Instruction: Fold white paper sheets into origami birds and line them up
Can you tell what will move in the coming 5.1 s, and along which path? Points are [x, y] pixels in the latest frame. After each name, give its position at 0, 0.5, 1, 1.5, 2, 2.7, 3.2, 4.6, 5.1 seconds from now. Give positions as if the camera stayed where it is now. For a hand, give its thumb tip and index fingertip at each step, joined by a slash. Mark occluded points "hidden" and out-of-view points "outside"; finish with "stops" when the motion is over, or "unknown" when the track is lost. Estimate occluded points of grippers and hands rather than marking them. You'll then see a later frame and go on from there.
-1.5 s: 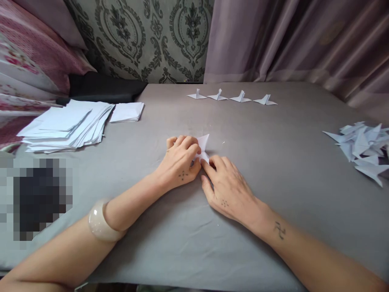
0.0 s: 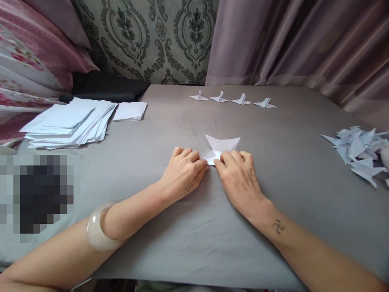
partly folded white origami bird: [219, 149] [216, 147] [212, 148] [211, 150] [209, 150] [217, 148] [221, 147] [216, 144] [214, 145]
left hand: [207, 166]/[206, 166] [203, 162]/[203, 166] [201, 160]/[202, 166] [201, 160]/[200, 161] [195, 160]/[200, 157] [210, 167]/[214, 167] [213, 169]/[217, 161] [212, 170]/[218, 161] [216, 172]/[217, 163]
right hand: [222, 165]/[218, 169] [218, 159]/[219, 168] [216, 155]/[221, 164] [213, 156]/[219, 161] [216, 156]/[218, 163] [226, 149]/[222, 152] [232, 162]/[226, 159] [229, 157]/[231, 140] [230, 162]/[229, 145]

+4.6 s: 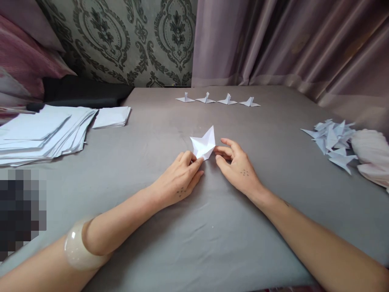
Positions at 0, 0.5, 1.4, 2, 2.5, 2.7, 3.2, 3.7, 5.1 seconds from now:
partly folded white origami bird: [204, 145] [202, 146] [200, 147] [200, 148] [200, 148] [199, 148] [197, 149] [196, 149] [212, 145]
left hand: [202, 172]/[208, 162] [205, 174]/[207, 165] [195, 166]/[197, 163] [191, 163]/[195, 162] [191, 161]/[195, 161] [190, 159]/[193, 160] [184, 156]/[189, 156] [184, 154]/[188, 154] [200, 145]/[202, 141]
right hand: [218, 157]/[219, 140] [219, 162]/[217, 146] [223, 169]/[207, 161] [218, 170]/[203, 165] [217, 171]/[202, 168] [217, 172]/[201, 167] [213, 172]/[196, 168] [211, 174]/[195, 169] [221, 149]/[218, 154]

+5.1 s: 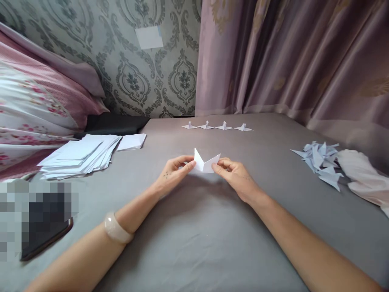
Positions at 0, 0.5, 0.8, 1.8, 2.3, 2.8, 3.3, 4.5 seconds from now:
partly folded white origami bird: [205, 163] [203, 169] [200, 168] [202, 170] [203, 172] stops
left hand: [196, 163]/[199, 160] [196, 164]/[200, 170] [195, 163]/[196, 171] [200, 169]/[200, 166] [201, 170]/[203, 169] [200, 171]/[203, 169] stops
right hand: [212, 165]/[211, 170] [211, 164]/[212, 166] [207, 172]/[209, 166] [211, 169]/[208, 167] [210, 171]/[204, 167] [210, 172]/[203, 169] [209, 172]/[202, 168] [207, 169]/[205, 170]

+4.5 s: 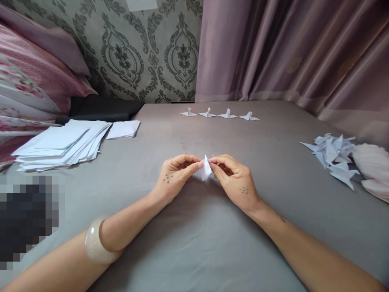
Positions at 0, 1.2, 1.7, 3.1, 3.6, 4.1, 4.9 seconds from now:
partly folded white origami bird: [205, 169] [205, 172] [207, 172] [205, 162] [205, 164] [206, 170] [206, 177]
left hand: [204, 164]/[202, 164] [208, 167]/[200, 167] [209, 172]/[208, 169] [206, 166]/[203, 167] [206, 168]/[204, 168] [206, 170]/[205, 169] [206, 170]/[203, 173]
right hand: [210, 165]/[207, 164] [207, 168]/[211, 170] [214, 162]/[217, 155] [211, 169]/[210, 168] [208, 169]/[209, 169] [209, 169]/[208, 170] [209, 170]/[209, 173]

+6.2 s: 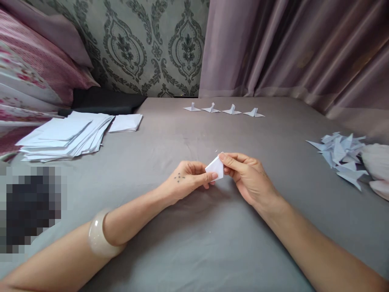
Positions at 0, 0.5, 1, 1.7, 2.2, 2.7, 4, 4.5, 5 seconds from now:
partly folded white origami bird: [215, 168] [212, 160] [211, 162] [203, 160] [203, 161] stops
left hand: [221, 175]/[214, 182] [219, 173]/[212, 178] [218, 173]/[213, 182] [200, 160]/[200, 159] [197, 163]/[200, 160] [193, 164]/[197, 163] [195, 165]/[199, 169] [195, 172]/[197, 175] [200, 163]/[195, 161]
right hand: [221, 155]/[220, 161] [213, 161]/[212, 169] [213, 162]/[211, 170] [207, 165]/[205, 159] [208, 165]/[207, 157] [206, 168]/[207, 167] [212, 167]/[206, 170] [218, 173]/[207, 173] [205, 163]/[210, 170]

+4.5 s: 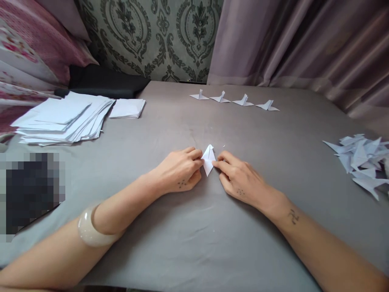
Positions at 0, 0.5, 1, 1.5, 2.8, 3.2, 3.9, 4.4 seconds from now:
partly folded white origami bird: [208, 160] [209, 159] [209, 161] [212, 156] [214, 152] stops
left hand: [201, 168]/[202, 171] [206, 158]/[201, 155] [206, 160]/[203, 155] [213, 153]/[210, 152] [210, 154]/[210, 154] [207, 149]/[208, 153] [207, 149]/[206, 154] [209, 150]/[209, 153]
right hand: [225, 171]/[212, 169] [212, 159]/[216, 166] [215, 160]/[218, 155] [214, 157]/[210, 156] [222, 154]/[216, 152] [220, 148]/[218, 153] [219, 148]/[219, 153] [222, 153]/[219, 155]

